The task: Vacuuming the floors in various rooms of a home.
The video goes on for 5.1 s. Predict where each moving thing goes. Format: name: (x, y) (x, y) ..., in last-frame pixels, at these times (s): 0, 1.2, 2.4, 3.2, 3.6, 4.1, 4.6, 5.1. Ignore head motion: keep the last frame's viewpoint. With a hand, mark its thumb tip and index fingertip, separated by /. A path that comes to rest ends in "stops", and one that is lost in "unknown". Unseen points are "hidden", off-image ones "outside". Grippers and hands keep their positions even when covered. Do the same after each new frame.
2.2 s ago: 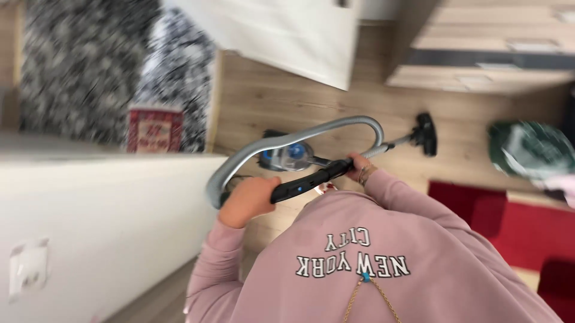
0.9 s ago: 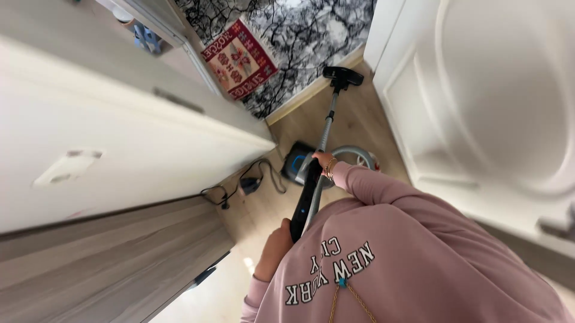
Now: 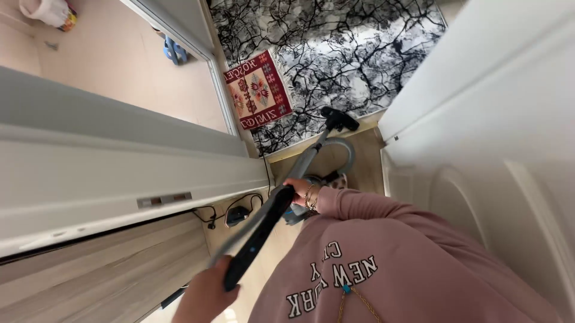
canister vacuum cleaner with black and grey wand: (298, 170) (270, 54) outside outside outside outside outside outside
left hand: (237, 283)/(233, 258) (277, 103)/(261, 102) (255, 35)/(244, 26) outside outside outside outside outside
right hand: (284, 179)/(285, 183) (260, 81)/(268, 79) (264, 22)/(263, 29) outside outside outside outside outside

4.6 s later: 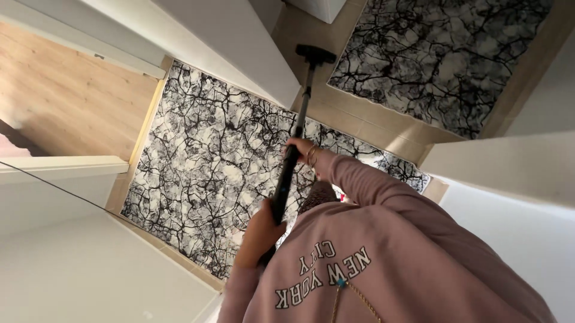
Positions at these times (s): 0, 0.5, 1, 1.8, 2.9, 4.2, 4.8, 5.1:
canister vacuum cleaner with black and grey wand: (298, 131) (290, 79) (282, 82) (364, 48) (445, 78) (379, 91) (505, 4) outside
left hand: (284, 221)/(272, 202) (267, 147)/(263, 133) (272, 150)/(257, 140) (338, 139)/(319, 107) (358, 81)/(371, 69) (301, 130)/(303, 117) (434, 43)/(430, 28) (466, 7)/outside
right hand: (284, 143)/(287, 144) (286, 94)/(286, 99) (269, 110)/(271, 116) (336, 77)/(335, 88) (406, 88)/(403, 94) (349, 97)/(345, 106) (467, 24)/(464, 32) outside

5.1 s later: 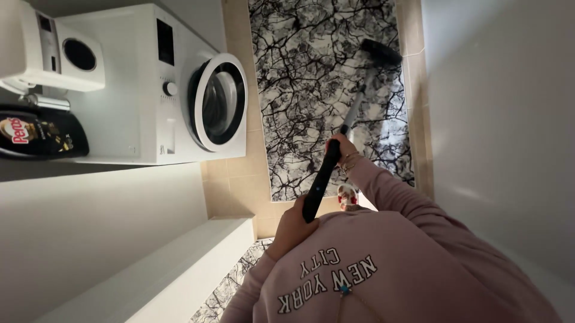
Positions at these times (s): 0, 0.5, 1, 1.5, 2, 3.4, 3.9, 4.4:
canister vacuum cleaner with black and grey wand: (344, 129) (338, 65) (323, 3) outside outside (258, 61) outside outside
left hand: (318, 219)/(308, 194) (309, 136)/(300, 119) (274, 52)/(271, 41) outside outside (233, 122)/(222, 120) (266, 8)/(256, 13) outside
right hand: (331, 133)/(330, 145) (330, 74)/(330, 80) (317, 19)/(315, 25) outside outside (252, 95)/(258, 106) outside outside

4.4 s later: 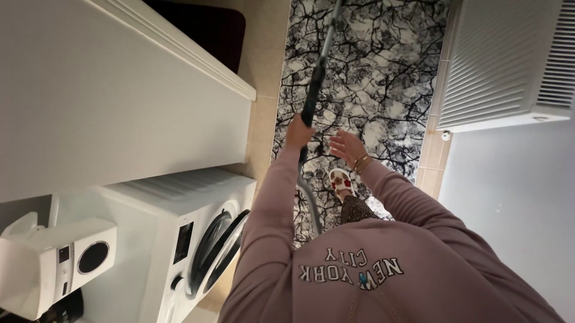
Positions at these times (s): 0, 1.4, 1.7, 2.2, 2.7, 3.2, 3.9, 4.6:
canister vacuum cleaner with black and grey wand: (319, 74) (259, 279) (270, 202) (263, 241) (274, 315) (317, 228) (351, 175) outside
left hand: (313, 130)/(302, 120) outside (273, 303)/(262, 291) outside outside outside/(282, 312) (302, 263)/(300, 243) outside
right hand: (341, 129)/(336, 132) (253, 274)/(258, 281) (267, 195)/(271, 200) (259, 232)/(262, 234) (261, 299)/(264, 306) (307, 219)/(310, 228) (340, 165)/(336, 174) (225, 305)/(225, 309)

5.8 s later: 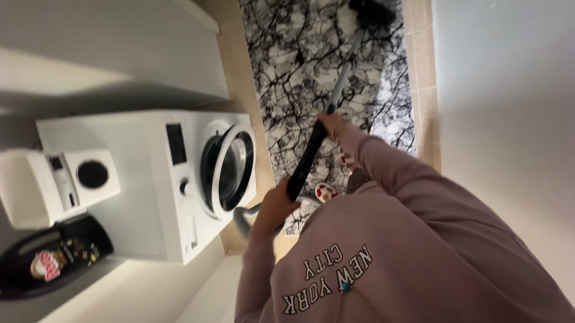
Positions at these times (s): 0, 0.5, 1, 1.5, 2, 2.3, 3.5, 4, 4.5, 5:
canister vacuum cleaner with black and grey wand: (331, 108) (367, 77) (362, 148) (272, 244) (273, 274) (275, 265) (301, 59) (278, 71) (217, 49) (216, 19)
left hand: (300, 199)/(291, 183) (339, 163)/(333, 146) (298, 228)/(297, 213) outside outside outside (312, 141)/(294, 131) (287, 147)/(268, 140) (191, 115)/(187, 106) (183, 78)/(180, 74)
right hand: (318, 111)/(324, 122) (352, 84)/(352, 94) (341, 145)/(346, 156) (259, 245)/(260, 253) (260, 280)/(263, 288) (264, 278)/(268, 285) (289, 85)/(292, 91) (269, 95)/(274, 103) (211, 68)/(213, 75) (211, 42)/(213, 50)

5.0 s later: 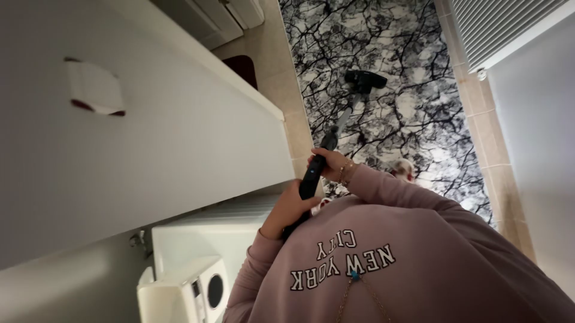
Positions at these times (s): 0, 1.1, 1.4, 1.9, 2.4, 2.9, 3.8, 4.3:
canister vacuum cleaner with black and grey wand: (332, 136) (440, 208) (465, 176) outside outside outside (392, 292) (332, 305)
left hand: (319, 199)/(307, 190) (485, 295)/(458, 277) (479, 256)/(459, 239) (452, 36)/(435, 35) outside outside outside outside
right hand: (314, 148)/(313, 153) (421, 230)/(425, 235) (435, 187)/(435, 191) (422, 14)/(422, 19) outside outside (372, 304)/(375, 305) (326, 317)/(329, 318)

